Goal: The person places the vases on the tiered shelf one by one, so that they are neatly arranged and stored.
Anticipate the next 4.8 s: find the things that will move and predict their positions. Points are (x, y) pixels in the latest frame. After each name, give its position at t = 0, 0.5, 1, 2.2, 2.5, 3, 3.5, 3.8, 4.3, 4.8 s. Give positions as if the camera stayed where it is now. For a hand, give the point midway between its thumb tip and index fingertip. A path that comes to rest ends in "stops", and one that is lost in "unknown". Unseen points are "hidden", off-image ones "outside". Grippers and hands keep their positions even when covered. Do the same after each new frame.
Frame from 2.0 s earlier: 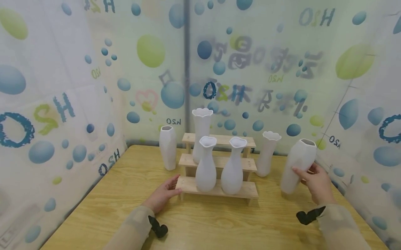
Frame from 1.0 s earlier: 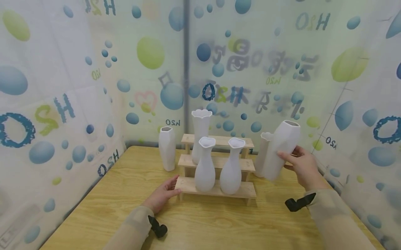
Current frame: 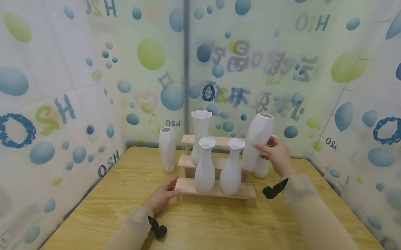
white faceted vase: (257, 142) (249, 139) (243, 136) (237, 135) stops
right hand: (255, 139) (247, 138) (242, 137) (236, 138) (237, 139) (237, 140) (237, 140) (238, 142) (261, 146) (269, 147)

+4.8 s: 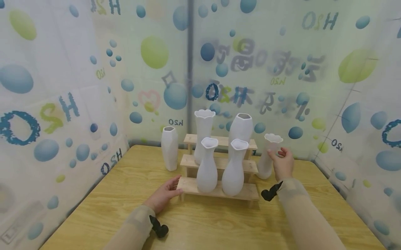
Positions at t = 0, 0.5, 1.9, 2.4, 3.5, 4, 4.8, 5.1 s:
white vase with scalloped rim: (268, 156) (268, 155) (272, 155) (278, 146) (278, 122) (267, 116) (255, 114) (254, 112)
right hand: (273, 148) (267, 151) (269, 155) (274, 145) (273, 121) (260, 116) (249, 117) (248, 117)

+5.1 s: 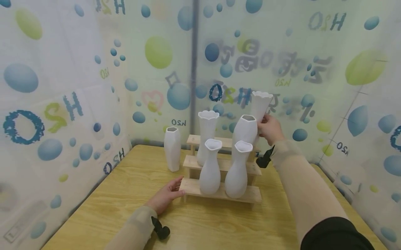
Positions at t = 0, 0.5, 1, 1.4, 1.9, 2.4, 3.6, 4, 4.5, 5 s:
right hand: (252, 118) (250, 119) (250, 119) (252, 121) (261, 131) (270, 156) (254, 191) stops

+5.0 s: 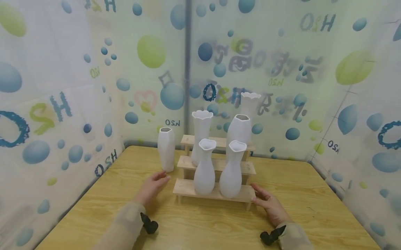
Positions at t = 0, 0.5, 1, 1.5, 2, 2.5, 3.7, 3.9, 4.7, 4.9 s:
white faceted vase: (166, 149) (166, 149) (167, 149) (166, 149) (166, 149) (166, 149) (161, 143) (160, 140) (163, 125) (165, 122)
left hand: (165, 174) (157, 153) (160, 145) (164, 151) (164, 153) (164, 153) (158, 148) (158, 144) (161, 130) (163, 127)

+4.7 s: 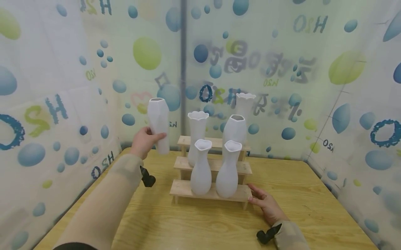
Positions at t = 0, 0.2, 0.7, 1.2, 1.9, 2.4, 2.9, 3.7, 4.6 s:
white faceted vase: (159, 126) (161, 123) (168, 116) (175, 115) (182, 114) (186, 115) (187, 114) stops
left hand: (158, 131) (159, 128) (166, 121) (173, 120) (180, 120) (183, 120) (184, 119) (186, 119) unknown

